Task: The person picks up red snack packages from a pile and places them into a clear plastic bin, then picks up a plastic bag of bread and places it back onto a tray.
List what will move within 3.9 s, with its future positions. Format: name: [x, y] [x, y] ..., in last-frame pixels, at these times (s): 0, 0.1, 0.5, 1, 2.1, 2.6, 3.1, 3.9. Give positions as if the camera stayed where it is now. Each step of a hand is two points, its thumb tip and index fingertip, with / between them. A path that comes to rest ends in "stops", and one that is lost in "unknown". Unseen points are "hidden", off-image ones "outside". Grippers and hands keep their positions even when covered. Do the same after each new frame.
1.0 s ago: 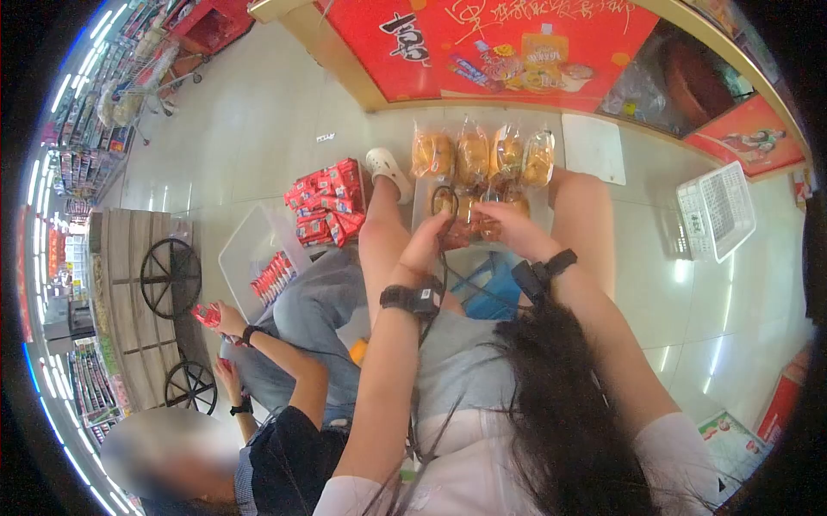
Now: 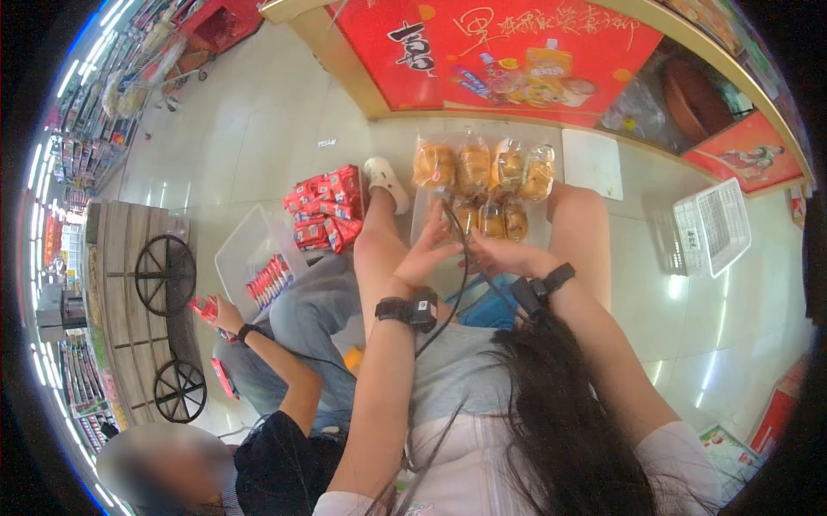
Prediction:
left hand: [458, 246]/[437, 203] [463, 253]/[439, 206] [456, 259]/[456, 218] [446, 261]/[453, 234] [446, 247]/[448, 242] [460, 252]/[452, 250] [475, 251]/[470, 247] [472, 251]/[462, 251]
right hand: [475, 229]/[459, 254] [475, 228]/[457, 255] [468, 231]/[451, 252] [499, 200]/[463, 218] [482, 218]/[479, 225] [495, 220]/[489, 225] [484, 222]/[481, 228] [491, 218]/[488, 223]

